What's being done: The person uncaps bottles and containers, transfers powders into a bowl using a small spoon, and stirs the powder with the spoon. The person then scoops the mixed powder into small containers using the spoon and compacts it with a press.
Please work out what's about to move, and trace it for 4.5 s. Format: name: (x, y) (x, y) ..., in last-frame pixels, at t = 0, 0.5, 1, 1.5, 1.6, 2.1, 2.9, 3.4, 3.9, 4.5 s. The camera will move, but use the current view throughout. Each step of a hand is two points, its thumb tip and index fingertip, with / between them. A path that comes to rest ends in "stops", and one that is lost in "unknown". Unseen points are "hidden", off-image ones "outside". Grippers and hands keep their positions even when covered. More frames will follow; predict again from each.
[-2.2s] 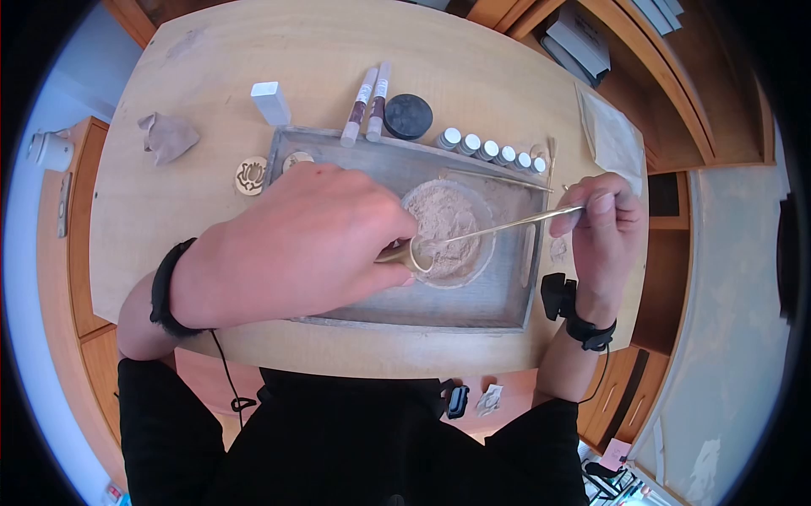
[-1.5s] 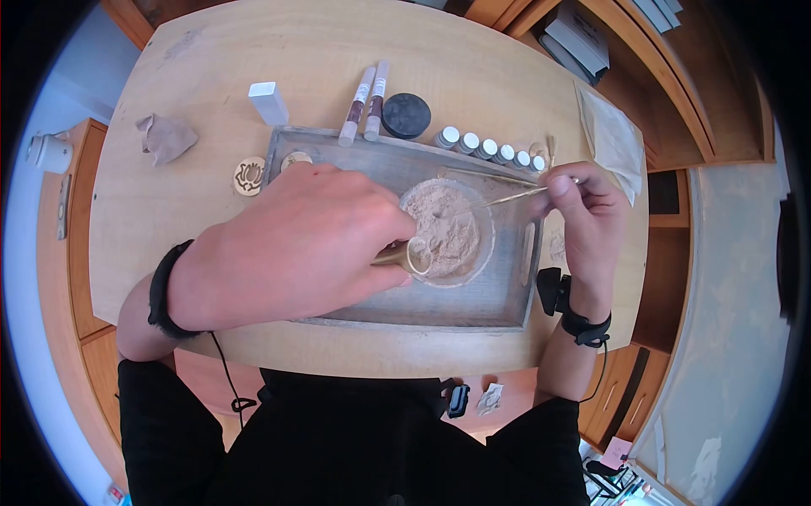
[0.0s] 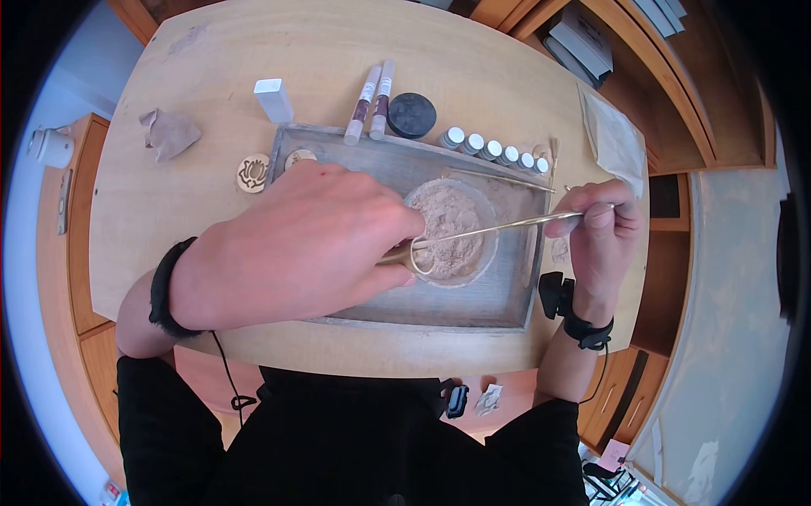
long-handled brass spoon: (513, 225) (507, 220) (519, 223) (513, 222) (531, 210) (517, 208) (516, 218) (535, 213) (537, 212) (521, 218)
right hand: (592, 203)/(573, 205) (559, 179)/(551, 187) (616, 204)/(594, 205) (527, 215)/(524, 215) (543, 199)/(535, 205) (566, 172)/(551, 183) (544, 184)/(533, 196) (602, 187)/(577, 197) (595, 178)/(570, 191) (545, 179)/(534, 201)

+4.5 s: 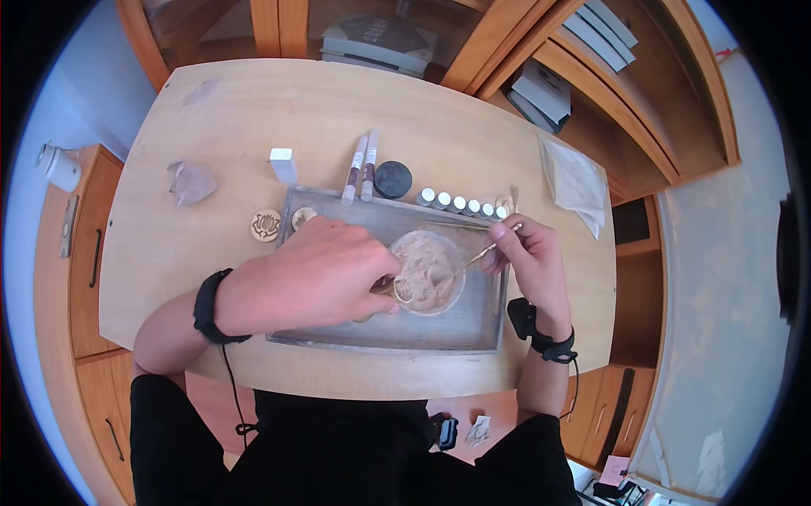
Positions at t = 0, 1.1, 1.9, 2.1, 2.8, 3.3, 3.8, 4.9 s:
long-handled brass spoon: (480, 256) (481, 251) (477, 252) (475, 259) (486, 246) (493, 242) (485, 239) (477, 245)
right hand: (497, 223)/(490, 241) (521, 214)/(505, 232) (513, 215)/(496, 234) (526, 223)/(504, 240) (533, 208)/(512, 225) (558, 216)/(529, 230) (535, 202)/(506, 224) (544, 214)/(514, 227)

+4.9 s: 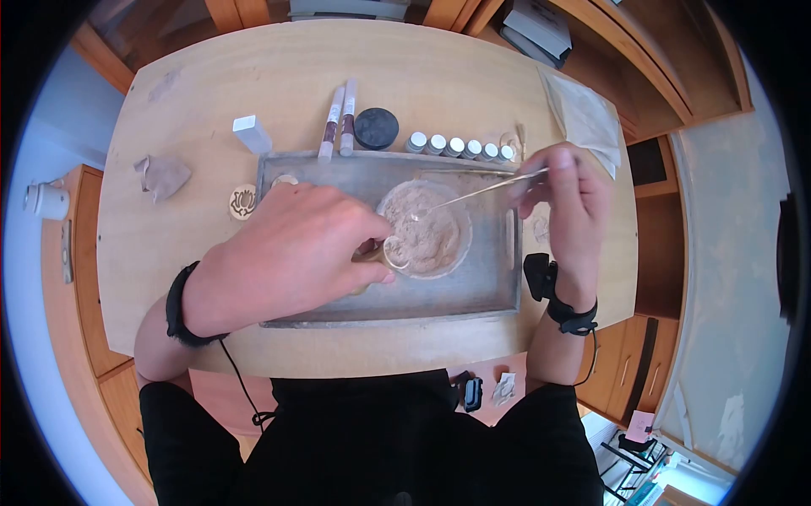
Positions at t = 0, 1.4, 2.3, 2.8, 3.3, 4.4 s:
small brass vase: (379, 254) (377, 255) (361, 288) (364, 269) (368, 261) (370, 263)
long-handled brass spoon: (480, 192) (490, 206) (492, 194) (492, 188) (480, 204) (488, 203)
left hand: (372, 277)/(365, 247) (367, 278)/(362, 247) (361, 307)/(372, 283) (365, 291)/(367, 263) (372, 280)/(366, 251) (367, 278)/(364, 250)
right hand: (559, 149)/(523, 167) (570, 153)/(533, 171) (584, 154)/(538, 169) (528, 148)/(502, 173) (534, 151)/(506, 176) (563, 148)/(528, 166)

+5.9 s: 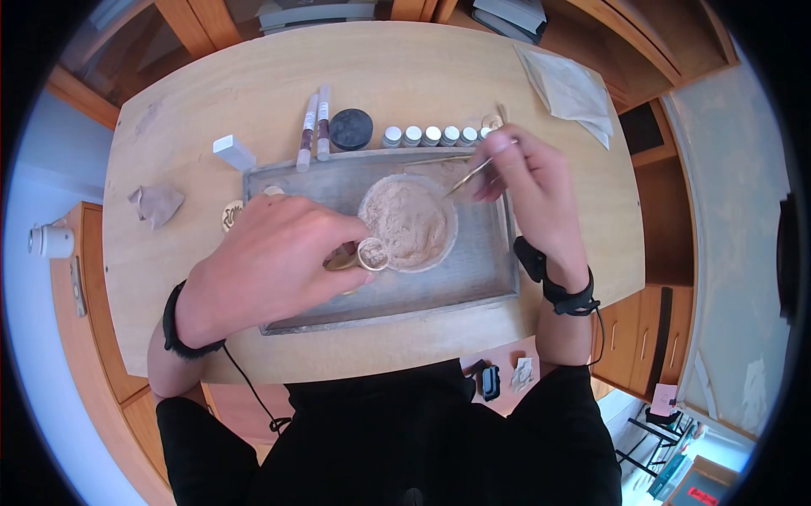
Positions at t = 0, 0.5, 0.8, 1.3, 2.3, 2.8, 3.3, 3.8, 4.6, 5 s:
small brass vase: (354, 261) (353, 261) (353, 261) (353, 262) (349, 299) (347, 291) (352, 289) (360, 288) (360, 277) (360, 269)
long-handled brass spoon: (468, 178) (463, 192) (460, 198) (462, 186) (465, 178) (458, 178) (456, 180) (466, 176) (460, 182) (447, 213)
left hand: (357, 278)/(354, 246) (356, 278)/(351, 247) (354, 279)/(351, 247) (354, 279)/(351, 247) (351, 316)/(365, 294) (350, 306)/(363, 289) (337, 295)/(351, 274) (351, 299)/(353, 271) (361, 294)/(335, 271) (361, 286)/(329, 265)
right hand: (491, 134)/(473, 163) (546, 131)/(504, 153) (546, 148)/(506, 167) (506, 126)/(483, 155) (552, 131)/(510, 148) (538, 125)/(500, 145) (530, 126)/(497, 150) (503, 132)/(478, 154) (526, 118)/(495, 144) (509, 159)/(479, 186)

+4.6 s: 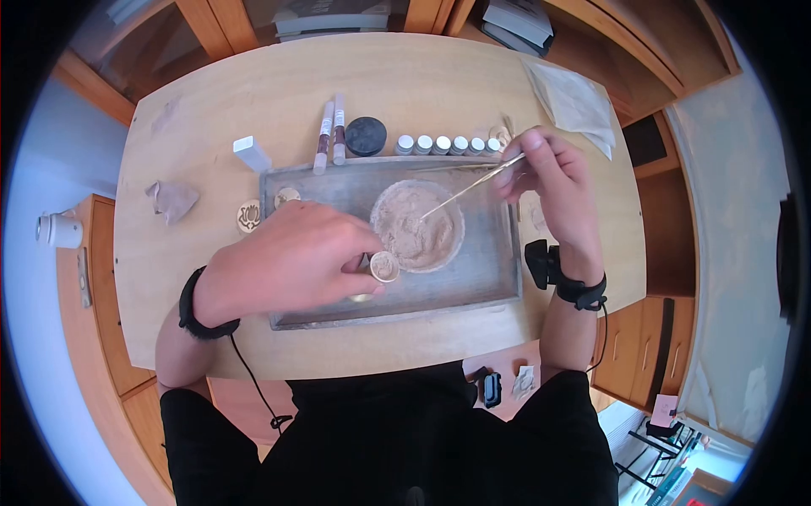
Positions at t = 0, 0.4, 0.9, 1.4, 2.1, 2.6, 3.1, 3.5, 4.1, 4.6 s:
small brass vase: (371, 275) (372, 267) (367, 269) (367, 267) (368, 281) (357, 274) (364, 241) (377, 238) (406, 248) (400, 244)
long-handled brass spoon: (468, 188) (455, 215) (472, 191) (460, 213) (490, 174) (496, 173) (505, 170) (507, 169) (512, 204) (516, 194)
left hand: (372, 291)/(348, 268) (372, 283)/(343, 262) (361, 286)/(356, 261) (364, 284)/(339, 264) (358, 301)/(365, 273) (353, 293)/(353, 258) (358, 265)/(361, 228) (374, 258)/(370, 219) (403, 266)/(398, 229) (399, 256)/(397, 220)
right hand: (530, 129)/(501, 154) (513, 166)/(486, 191) (488, 153)/(476, 179) (523, 159)/(495, 181) (586, 141)/(547, 153) (595, 139)/(556, 150) (603, 142)/(564, 150) (603, 142)/(564, 153) (618, 188)/(569, 186) (604, 167)/(567, 172)

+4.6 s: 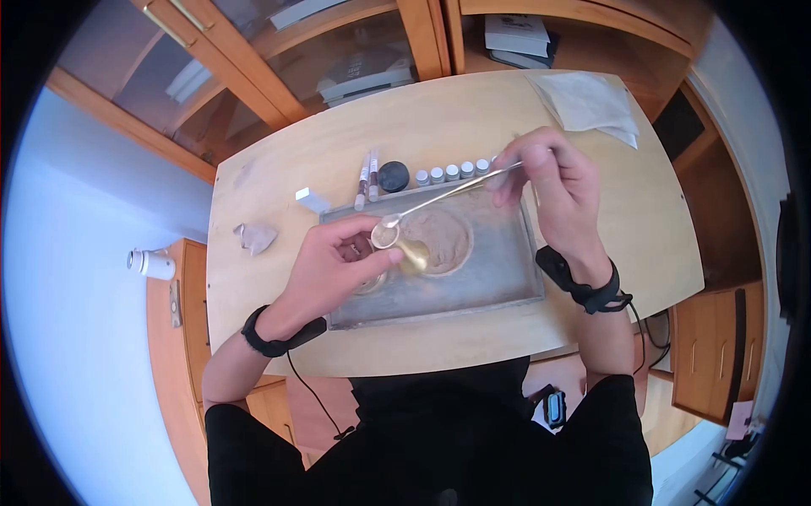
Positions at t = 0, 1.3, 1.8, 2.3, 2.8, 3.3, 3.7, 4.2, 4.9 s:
small brass vase: (403, 249) (329, 178) (338, 189) (331, 179) (332, 186) (334, 191) (332, 192) (331, 193) (324, 195)
long-handled brass spoon: (454, 191) (462, 174) (463, 173) (464, 171) (467, 181) (469, 176) (471, 176) (476, 188) (518, 187)
left hand: (401, 257)/(402, 232) (332, 174)/(323, 168) (338, 188)/(329, 182) (331, 177)/(322, 172) (331, 182)/(320, 177) (332, 188)/(319, 183) (329, 196)/(321, 183) (324, 190)/(313, 175) (236, 139)/(252, 127)
right hand: (526, 146)/(500, 163) (521, 123)/(503, 147) (520, 122)/(502, 146) (523, 122)/(503, 143) (519, 122)/(502, 147) (521, 120)/(504, 147) (522, 119)/(507, 147) (519, 118)/(508, 149) (560, 141)/(551, 160)

